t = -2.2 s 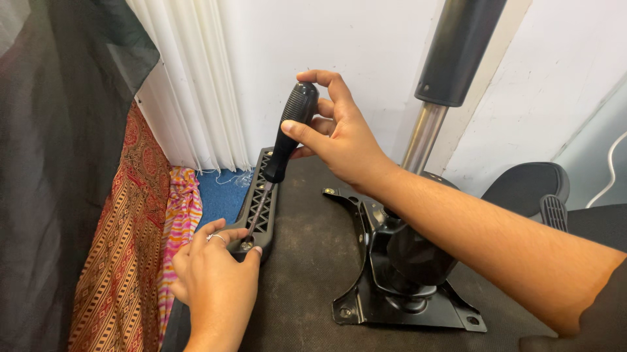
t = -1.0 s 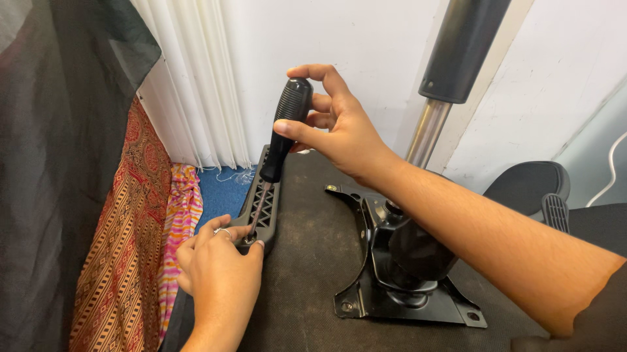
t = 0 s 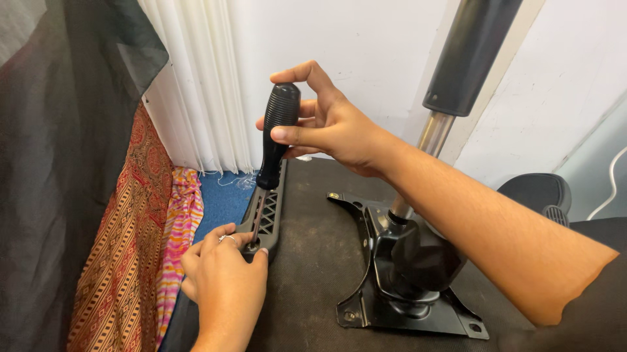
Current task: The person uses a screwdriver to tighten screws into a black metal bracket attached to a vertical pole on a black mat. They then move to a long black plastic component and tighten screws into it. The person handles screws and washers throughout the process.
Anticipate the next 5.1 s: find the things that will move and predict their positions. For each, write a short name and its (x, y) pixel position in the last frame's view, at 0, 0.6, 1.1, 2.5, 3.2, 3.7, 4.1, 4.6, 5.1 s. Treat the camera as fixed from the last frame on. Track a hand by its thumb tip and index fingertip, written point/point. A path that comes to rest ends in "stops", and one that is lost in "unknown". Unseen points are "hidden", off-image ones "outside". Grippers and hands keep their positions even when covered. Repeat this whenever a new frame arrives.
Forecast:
black-handled screwdriver: (275, 148) (281, 154) (282, 153) (284, 151) (265, 148) (269, 158) (260, 156) (264, 152) (278, 157)
left hand: (264, 255)/(251, 240) (262, 256)/(243, 233) (265, 254)/(250, 237) (261, 255)/(254, 240) (240, 255)/(251, 239) (245, 253)/(252, 240) (247, 255)/(253, 241) (253, 252)/(256, 241) (257, 249)/(258, 239)
right hand: (276, 137)/(276, 83) (271, 143)/(288, 89) (279, 143)/(289, 90) (259, 103)/(281, 100) (237, 81)/(258, 97) (242, 83)/(262, 102) (227, 97)/(249, 106) (245, 113)/(253, 93) (255, 118)/(278, 93)

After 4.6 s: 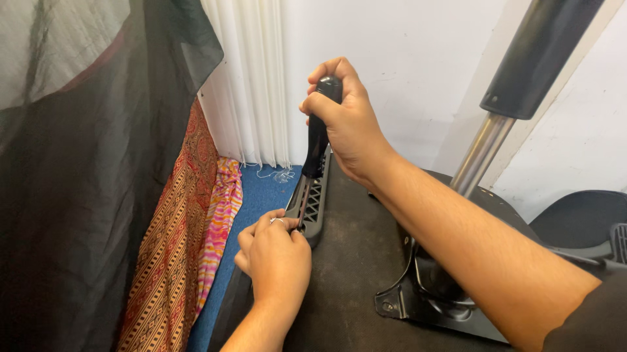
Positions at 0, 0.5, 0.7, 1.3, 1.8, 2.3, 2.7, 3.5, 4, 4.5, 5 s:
black-handled screwdriver: (317, 141) (330, 146) (336, 147) (318, 140) (323, 143) (311, 142) (321, 141) (331, 141) (321, 141) (311, 141) (316, 138)
right hand: (304, 102)/(313, 84) (313, 108)/(337, 85) (321, 105)/(346, 94) (298, 115)/(320, 85) (306, 117)/(335, 91) (288, 118)/(311, 76) (313, 118)/(314, 77) (323, 114)/(328, 77) (304, 108)/(308, 79) (300, 115)/(298, 85) (307, 111)/(309, 72)

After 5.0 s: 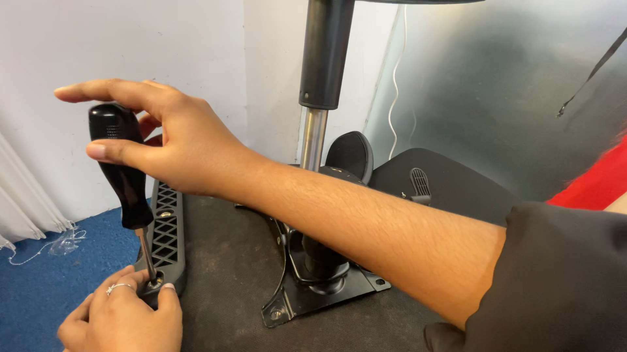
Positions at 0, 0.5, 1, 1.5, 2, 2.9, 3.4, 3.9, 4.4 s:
black-handled screwdriver: (127, 184) (137, 184) (142, 178) (110, 190) (149, 179) (127, 188) (146, 184) (165, 177) (176, 172)
small metal screw: (155, 284) (154, 281) (157, 274) (157, 282) (156, 281) (157, 285) (169, 283) stops
left hand: (163, 298)/(142, 289) (138, 297)/(136, 291) (138, 296)/(139, 288) (140, 300)/(142, 291) (144, 295)/(139, 285) (147, 297)/(158, 282) (148, 301)/(156, 286) (151, 302)/(159, 285) (153, 301)/(161, 284)
right hand: (97, 157)/(78, 107) (113, 157)/(92, 121) (109, 154)/(94, 121) (75, 165)/(41, 125) (107, 140)/(104, 109) (95, 154)/(80, 112) (114, 165)/(106, 110) (137, 169)/(134, 100) (147, 158)/(149, 99)

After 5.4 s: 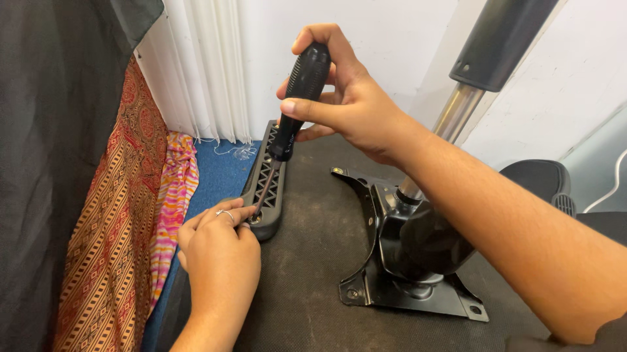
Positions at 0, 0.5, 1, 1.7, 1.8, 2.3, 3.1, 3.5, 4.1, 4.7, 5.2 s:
black-handled screwdriver: (293, 119) (285, 129) (275, 121) (290, 126) (292, 126) (269, 122) (253, 115) (276, 118) (274, 118) (258, 121) (265, 120)
left hand: (240, 224)/(252, 214) (245, 226)/(254, 215) (247, 223)/(254, 212) (257, 229)/(246, 201) (257, 228)/(247, 202) (251, 218)/(253, 210) (248, 223)/(249, 218) (243, 220)/(248, 212) (244, 216)/(248, 207) (249, 215)/(252, 213) (244, 215)/(250, 213)
right hand: (284, 108)/(294, 50) (274, 33)/(297, 64) (259, 21)/(273, 44) (295, 34)/(297, 54) (298, 34)/(299, 54) (261, 33)/(270, 53) (220, 87)/(243, 43) (256, 88)/(267, 57) (260, 98)/(261, 65) (218, 77)/(247, 77) (244, 89)/(268, 77)

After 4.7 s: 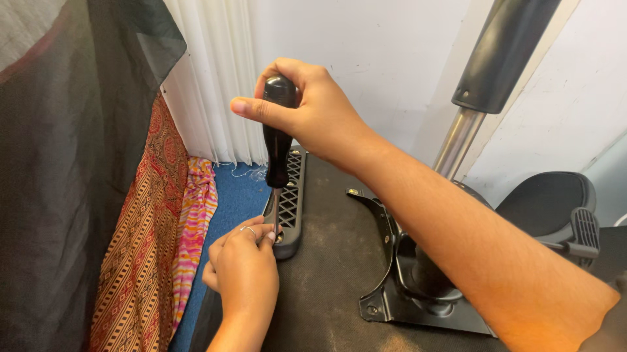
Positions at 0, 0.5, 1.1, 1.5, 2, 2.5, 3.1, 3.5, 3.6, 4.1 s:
right hand: (243, 111)/(268, 108) (265, 120)/(286, 107) (284, 132)/(268, 109) (261, 120)/(238, 83) (272, 116)/(268, 84) (284, 120)/(269, 93) (266, 92)/(266, 89) (228, 65)/(254, 90) (242, 67)/(262, 87) (251, 86)/(273, 95)

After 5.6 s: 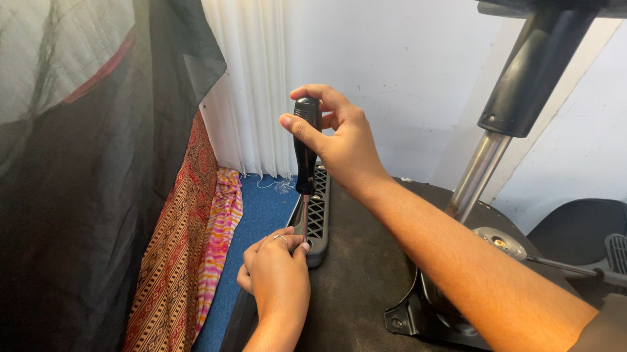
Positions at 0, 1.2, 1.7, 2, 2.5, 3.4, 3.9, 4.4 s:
black-handled screwdriver: (306, 160) (312, 157) (316, 155) (311, 155) (310, 153) (318, 156) (315, 154) (320, 156)
left hand: (306, 246)/(302, 240) (305, 240)/(300, 237) (305, 247)/(302, 241) (304, 245)/(301, 240) (303, 244)/(301, 238) (305, 244)/(302, 237) (291, 238)/(299, 237) (292, 243)/(300, 239)
right hand: (286, 118)/(293, 100) (298, 129)/(303, 93) (307, 130)/(308, 91) (305, 119)/(300, 92) (311, 104)/(303, 85) (308, 126)/(312, 88) (310, 128)/(311, 85) (316, 121)/(317, 91)

